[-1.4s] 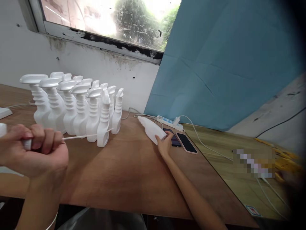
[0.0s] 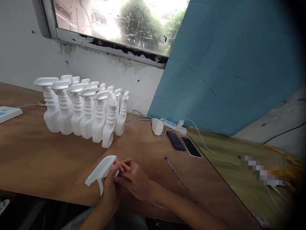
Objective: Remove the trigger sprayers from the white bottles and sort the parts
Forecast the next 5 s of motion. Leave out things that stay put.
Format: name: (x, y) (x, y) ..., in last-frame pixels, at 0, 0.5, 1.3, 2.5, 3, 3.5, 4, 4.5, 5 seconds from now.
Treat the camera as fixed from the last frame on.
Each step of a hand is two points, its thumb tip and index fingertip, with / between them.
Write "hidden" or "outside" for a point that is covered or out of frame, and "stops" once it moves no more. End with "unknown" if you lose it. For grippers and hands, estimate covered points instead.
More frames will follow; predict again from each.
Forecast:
white trigger sprayer: (102, 171) (80, 157) (123, 165) (129, 178) (127, 175) (129, 177) (130, 179) (131, 180) (130, 177)
thin white dip tube: (155, 204) (127, 183) (131, 149) stops
clear-handled screwdriver: (175, 171) (175, 171) (175, 171) (163, 177) (139, 206) (146, 192) (155, 173) (153, 173) (151, 181)
left hand: (119, 164)/(120, 174) (96, 152)/(90, 166) (119, 171)/(119, 170) (134, 182)/(135, 171) (130, 178)/(131, 171) (131, 180)/(132, 171) (129, 181)/(134, 173) (130, 182)/(134, 173) (131, 180)/(132, 171)
right hand: (117, 179)/(118, 184) (131, 177)/(136, 193) (150, 149)/(152, 149) (156, 177)/(160, 175) (138, 196)/(134, 196) (143, 188)/(139, 184) (151, 174)/(152, 172) (149, 178)/(149, 174) (147, 182)/(144, 178)

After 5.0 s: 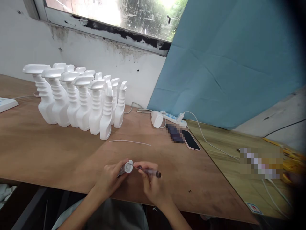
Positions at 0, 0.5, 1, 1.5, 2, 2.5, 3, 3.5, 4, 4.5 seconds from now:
white trigger sprayer: (127, 167) (126, 166) (128, 169) (127, 169) (128, 169) (129, 170) (132, 174) (131, 170) (129, 159) (132, 162)
clear-handled screwdriver: (147, 171) (147, 166) (149, 160) (149, 176) (148, 177) (150, 158) (151, 163) (150, 158) (152, 160) (147, 167)
left hand: (127, 170)/(129, 162) (127, 169)/(129, 162) (128, 171)/(131, 163) (128, 172)/(130, 164) (128, 172)/(131, 163) (130, 174)/(134, 165) (129, 175)/(136, 167) (129, 171)/(134, 164) (129, 163)/(136, 161) (130, 164)/(136, 154)
right hand: (142, 172)/(140, 168) (143, 169)/(139, 166) (147, 163)/(147, 161) (138, 176)/(144, 173) (136, 173)/(139, 172) (140, 160)/(147, 157) (141, 168)/(146, 165) (142, 160)/(149, 157) (142, 161)/(148, 159) (147, 167)/(146, 159)

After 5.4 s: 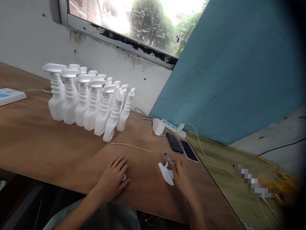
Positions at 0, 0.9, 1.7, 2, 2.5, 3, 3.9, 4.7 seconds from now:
white plastic bottle: (124, 116) (124, 115) (143, 164) (138, 166) (135, 164) (119, 149) (154, 124) (153, 125)
white trigger sprayer: (131, 93) (131, 93) (182, 142) (186, 146) (183, 155) (275, 187) (256, 166) (145, 162)
thin white dip tube: hidden hidden hidden hidden hidden (216, 158) (201, 194) (169, 184)
left hand: (129, 179)/(131, 165) (129, 178)/(131, 165) (122, 177)/(115, 155) (119, 165)/(124, 179) (119, 168)/(109, 150) (106, 149)/(107, 147) (158, 129)/(152, 121) (151, 170)/(155, 164)
right hand: (176, 165)/(172, 161) (131, 97)/(132, 99) (172, 137)/(172, 141) (177, 142)/(176, 145) (174, 147)/(173, 149) (282, 183)/(271, 186) (238, 172)/(239, 165) (147, 167)/(149, 180)

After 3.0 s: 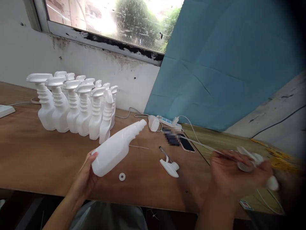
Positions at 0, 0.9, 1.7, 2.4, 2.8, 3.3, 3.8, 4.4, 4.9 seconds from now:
clear-handled screwdriver: (164, 153) (164, 153) (164, 153) hidden hidden (164, 152) (174, 140) (135, 187) (137, 185)
white plastic bottle: (115, 150) (148, 121) stops
white trigger sprayer: (256, 164) (236, 147) (138, 159) (89, 190) (91, 182) (113, 169) (116, 174) stops
thin white dip tube: (203, 145) (190, 181) (163, 176) (147, 173) (130, 146) (128, 150) stops
left hand: (101, 152)/(102, 149) (153, 125)/(146, 119) (145, 165)/(150, 160) (91, 189)/(104, 190) (97, 175)/(107, 174) (114, 161)/(118, 165) (119, 158)/(120, 171) (118, 157)/(120, 173) unknown
right hand: (262, 160)/(253, 164) (224, 155)/(224, 148) (142, 163)/(146, 176) (151, 142)/(149, 146) (152, 140)/(153, 143) (164, 152)/(167, 154) (168, 142)/(173, 138) (132, 187)/(130, 182) (130, 180)/(128, 179)

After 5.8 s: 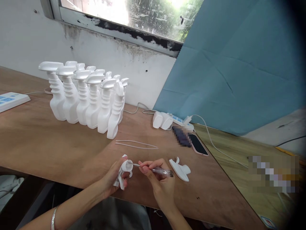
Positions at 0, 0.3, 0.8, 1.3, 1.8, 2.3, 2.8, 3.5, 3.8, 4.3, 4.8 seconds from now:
clear-handled screwdriver: (155, 169) (155, 168) (160, 147) (159, 143) (157, 144) (150, 149) (146, 176) (147, 160) (160, 173) stops
white trigger sprayer: (124, 171) (124, 170) (129, 152) (134, 146) (132, 150) (129, 153) (134, 144) (138, 137) (143, 143) (156, 148) (167, 146)
left hand: (127, 155)/(127, 169) (126, 156)/(124, 172) (135, 144)/(131, 153) (142, 141)/(136, 147) (143, 144)/(136, 151) (138, 156)/(134, 157) (143, 141)/(138, 145) (140, 136)/(141, 135) (145, 144)/(143, 137) (146, 150)/(147, 141) (135, 144)/(134, 146)
right hand: (144, 168)/(150, 170) (145, 167)/(151, 169) (151, 148)/(159, 146) (155, 143)/(160, 142) (154, 145)/(158, 144) (148, 147)/(152, 146) (140, 160)/(140, 172) (144, 161)/(147, 163) (152, 162)/(156, 161) (158, 152)/(161, 151) (167, 151)/(172, 151)

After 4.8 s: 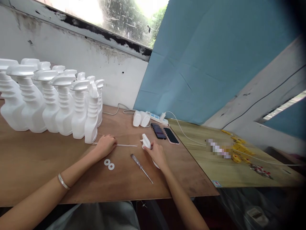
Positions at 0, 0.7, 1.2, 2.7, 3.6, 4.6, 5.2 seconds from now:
white trigger sprayer: (157, 165) (163, 152) hidden (150, 139) (155, 145) stops
white trigger sprayer: (146, 141) (145, 142) (145, 142) (147, 142) (150, 146) stops
white plastic bottle: (91, 122) (91, 122) (91, 122) (91, 122) (91, 122) (133, 138) (138, 136)
white trigger sprayer: (93, 89) (93, 89) (93, 89) (93, 89) (93, 89) (168, 130) (170, 132)
left hand: (116, 144)/(116, 147) (113, 144)/(115, 146) (113, 144)/(115, 146) (114, 144)/(115, 146) (114, 144)/(116, 144) (119, 132)/(120, 132) (123, 142)/(126, 132)
right hand: (146, 146)/(150, 145) (165, 154)/(165, 152) unknown

